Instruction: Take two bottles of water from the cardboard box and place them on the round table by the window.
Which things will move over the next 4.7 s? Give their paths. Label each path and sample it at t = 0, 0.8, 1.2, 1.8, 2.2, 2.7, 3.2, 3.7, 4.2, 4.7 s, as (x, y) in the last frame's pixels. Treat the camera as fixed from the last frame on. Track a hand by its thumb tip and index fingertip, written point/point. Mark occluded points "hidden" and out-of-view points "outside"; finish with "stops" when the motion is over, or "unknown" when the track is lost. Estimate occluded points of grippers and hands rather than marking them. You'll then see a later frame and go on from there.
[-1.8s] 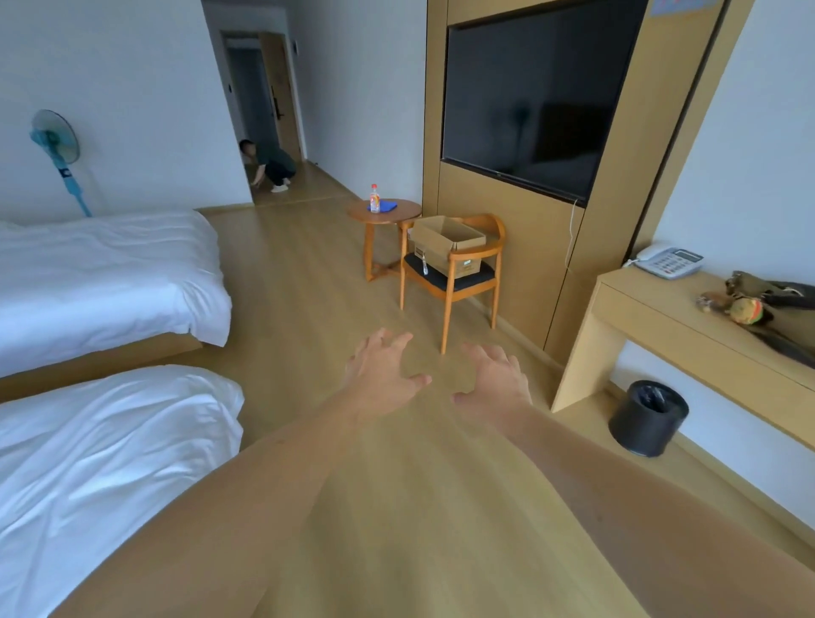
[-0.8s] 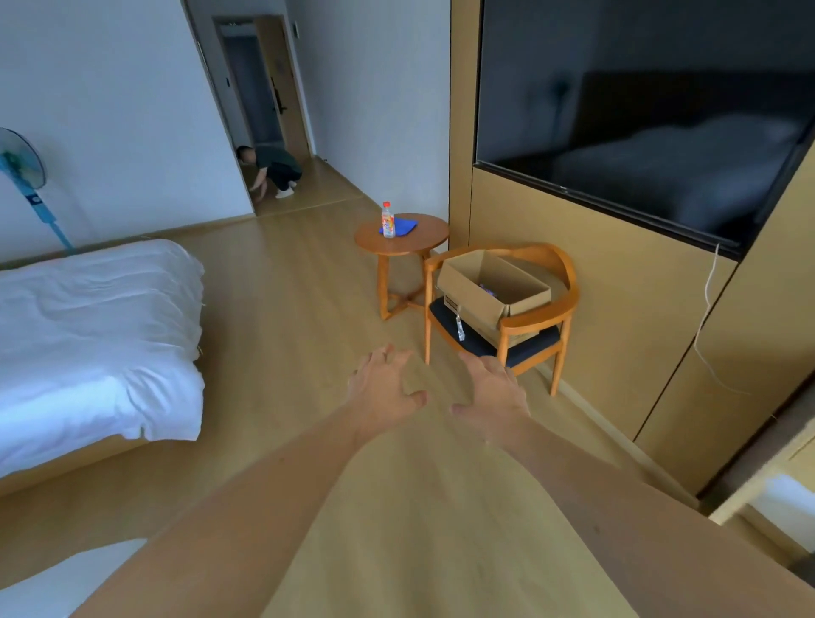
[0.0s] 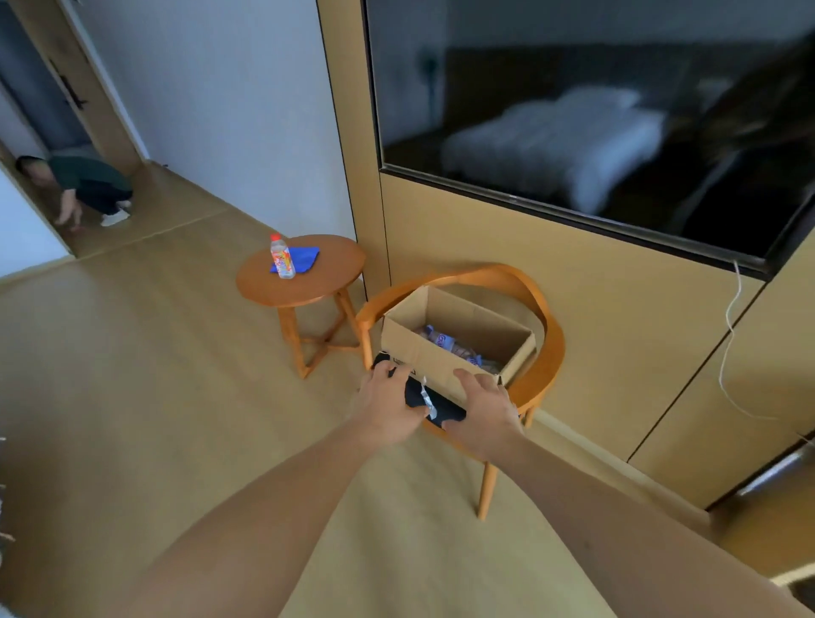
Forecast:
clear water bottle with blue cap: hidden (414, 333) (414, 333) (418, 332) (421, 344) (424, 328) (449, 270) (504, 223) (571, 279) (802, 608)
clear water bottle with blue cap: hidden (448, 366) (448, 366) (450, 379) (450, 386) (452, 360) (481, 290) (532, 257) (587, 347) outside
left hand: (427, 407)/(409, 365) (438, 329)/(431, 314) (438, 333)/(436, 326) (425, 337)/(413, 330) (423, 355)/(414, 344) (430, 337)/(421, 325) (455, 280)/(455, 275) (524, 221)/(524, 225) (593, 281)/(615, 299) outside
right hand: (448, 422)/(456, 369) (455, 346)/(464, 330) (453, 349)/(468, 346) (435, 371)/(443, 365) (437, 374)/(445, 370) (440, 360)/(456, 350) (481, 283)/(486, 277) (540, 222)/(530, 241) (610, 292)/(607, 313) outside

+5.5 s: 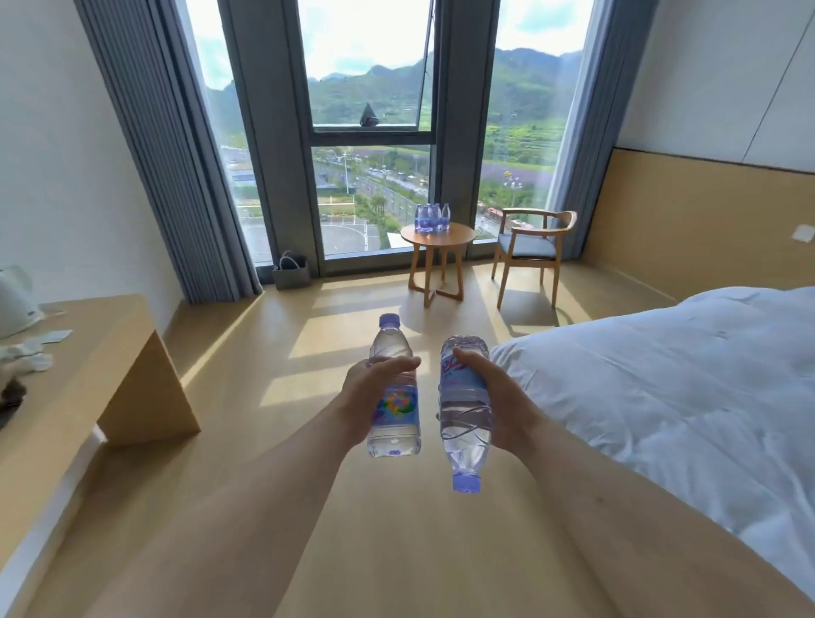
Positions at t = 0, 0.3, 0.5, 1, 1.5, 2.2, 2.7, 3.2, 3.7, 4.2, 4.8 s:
clear water bottle with blue cap: (392, 390) (396, 314) (406, 290) (434, 231) (425, 215) (428, 196) (437, 194) (430, 198) (428, 202) (433, 207) (431, 211)
clear water bottle with blue cap: (465, 410) (444, 328) (446, 304) (460, 242) (446, 225) (443, 208) (450, 203) (441, 204) stops
left hand: (424, 364)/(408, 366) (425, 303)/(412, 307) (430, 285)/(419, 289) (448, 230)/(437, 236) (438, 216)/(430, 221) (436, 191)/(432, 205) (443, 194)/(439, 203) (436, 200)/(432, 205) (432, 204)/(430, 208) (437, 212)/(432, 212) (437, 216)/(431, 217)
right hand: (450, 357)/(434, 377) (439, 297)/(429, 314) (442, 278)/(431, 294) (453, 225)/(446, 240) (442, 213)/(440, 225) (438, 200)/(437, 211) (444, 198)/(440, 208) (436, 203)/(436, 209) (436, 207)/(437, 212) stops

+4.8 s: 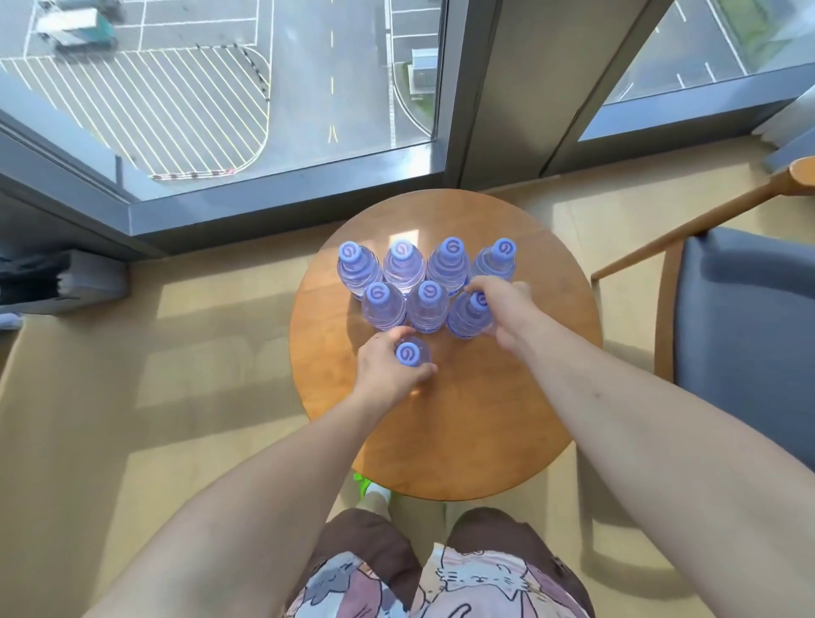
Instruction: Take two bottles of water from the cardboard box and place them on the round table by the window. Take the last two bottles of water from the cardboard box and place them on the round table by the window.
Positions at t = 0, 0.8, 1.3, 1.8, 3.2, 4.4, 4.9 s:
clear water bottle with blue cap: (410, 354) (414, 350) (411, 351) (398, 376) hidden hidden hidden
clear water bottle with blue cap: (470, 313) (470, 317) (469, 318) (463, 333) hidden hidden hidden
left hand: (438, 370)/(415, 334) (407, 354)/(418, 335) (419, 348)/(404, 335) (387, 272)/(372, 235) unknown
right hand: (465, 289)/(479, 287) (470, 278)/(480, 285) (467, 293)/(474, 290) (444, 272)/(463, 233) unknown

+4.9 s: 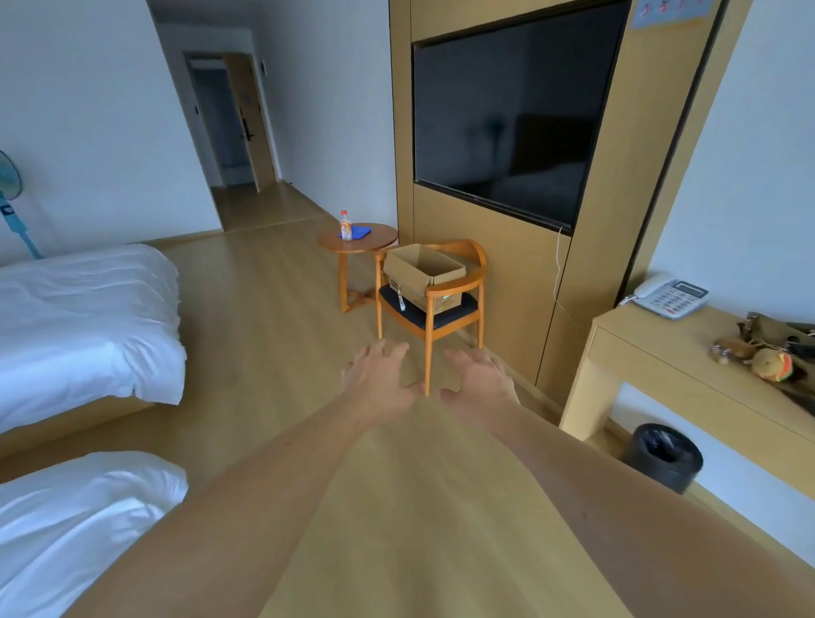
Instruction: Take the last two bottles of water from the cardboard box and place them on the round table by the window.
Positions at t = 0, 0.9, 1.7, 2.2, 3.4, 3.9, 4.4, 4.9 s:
clear water bottle with red lettering: hidden (426, 280) (426, 280) (426, 280) (429, 282) (424, 271) (432, 219) (449, 197)
clear water bottle with blue cap: hidden hidden (438, 285) (438, 285) (440, 300) (429, 283) (442, 238) (452, 213)
left hand: (424, 382)/(404, 341) (403, 267)/(393, 256) (384, 237)/(382, 230) (405, 246)/(406, 242) (421, 286)/(435, 282) (416, 275)/(422, 270) (433, 223)/(436, 221) (447, 203)/(456, 196)
right hand: (443, 390)/(448, 349) (412, 273)/(415, 257) (391, 245)/(399, 239) (410, 257)/(420, 256) (429, 303)/(436, 294) (425, 284)/(434, 280) (434, 234)/(447, 233) (446, 202)/(458, 202)

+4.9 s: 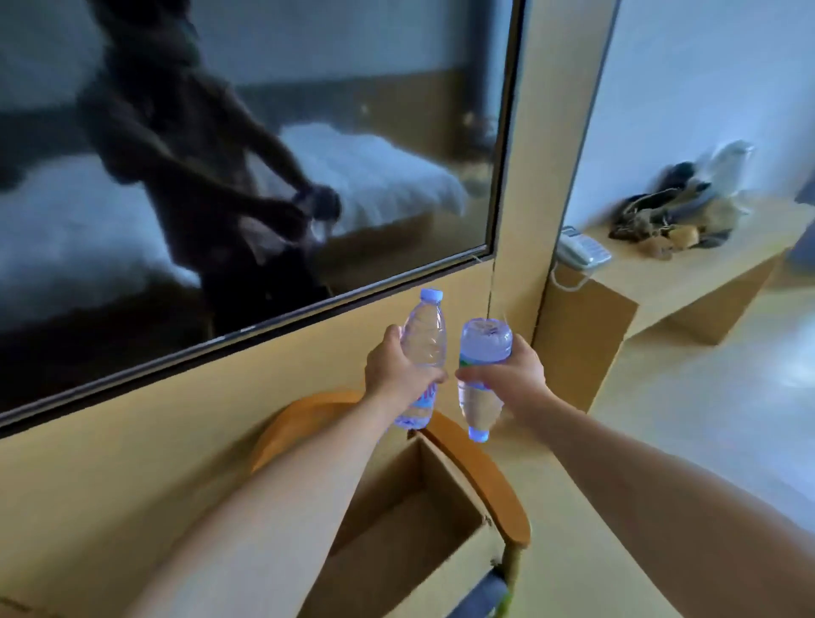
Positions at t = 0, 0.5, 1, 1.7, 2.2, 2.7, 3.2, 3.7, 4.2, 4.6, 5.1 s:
clear water bottle with red lettering: (420, 361) (773, 346) outside outside outside outside outside outside outside outside outside
clear water bottle with blue cap: (483, 376) outside outside outside outside outside outside outside outside outside outside
left hand: (451, 373)/(415, 342) outside/(762, 322) outside outside outside outside outside outside outside outside outside
right hand: (457, 373)/(482, 342) outside outside outside outside outside outside outside outside outside outside

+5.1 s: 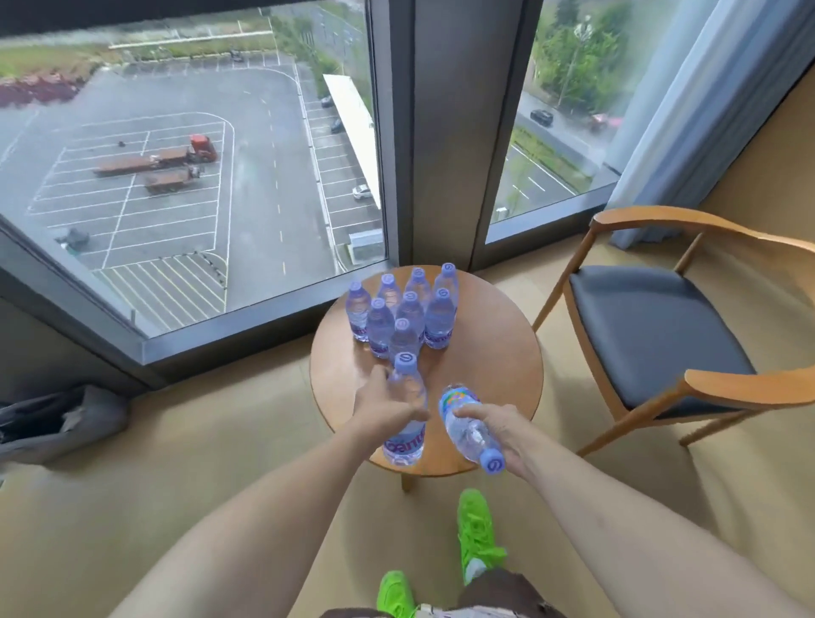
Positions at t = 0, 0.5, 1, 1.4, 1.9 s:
clear water bottle with red lettering: (405, 410) (421, 383) (421, 378) (427, 370) (427, 367)
clear water bottle with blue cap: (469, 427) (459, 366) (438, 347) stops
left hand: (429, 413)/(402, 378) (436, 397)/(420, 371) (427, 389)/(418, 363) (427, 384)/(419, 352) (429, 385)/(417, 352)
right hand: (453, 418)/(463, 422) (455, 343)/(450, 352) (434, 326)/(431, 333) (441, 323)/(434, 336) (462, 350)/(451, 365)

